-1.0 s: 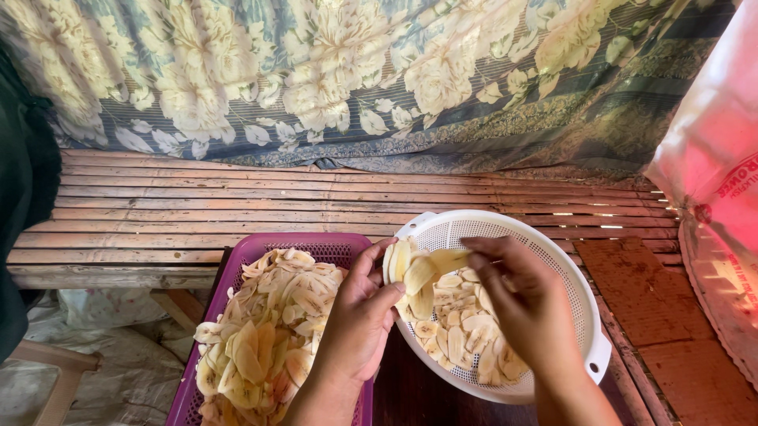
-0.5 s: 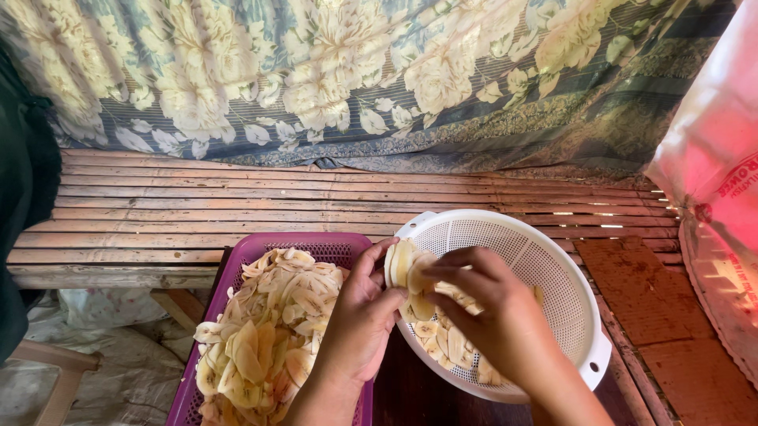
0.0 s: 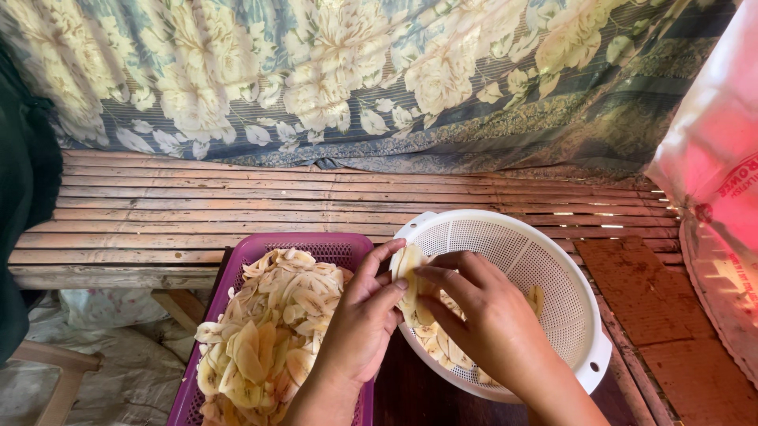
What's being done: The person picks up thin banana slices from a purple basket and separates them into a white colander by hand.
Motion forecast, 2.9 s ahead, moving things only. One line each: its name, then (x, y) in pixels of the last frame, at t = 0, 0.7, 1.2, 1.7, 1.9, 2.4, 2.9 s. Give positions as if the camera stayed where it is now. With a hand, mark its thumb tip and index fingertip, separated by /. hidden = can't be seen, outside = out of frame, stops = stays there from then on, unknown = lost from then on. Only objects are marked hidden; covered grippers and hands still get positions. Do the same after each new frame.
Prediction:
stack of thin banana slices: (410, 284) (412, 284) (416, 285) (421, 288) (417, 281) (417, 284) (430, 295)
left hand: (400, 283)/(400, 244) (398, 278)/(408, 251) (398, 281)/(407, 246) (404, 298)/(410, 248) (410, 304)/(412, 251) (418, 299)/(414, 253) (405, 284)/(410, 254)
right hand: (425, 305)/(422, 274) (432, 307)/(442, 259) (442, 287)/(446, 263) (446, 303)/(440, 280) (426, 319)/(417, 290) (428, 321)/(419, 291) (481, 269)/(466, 245)

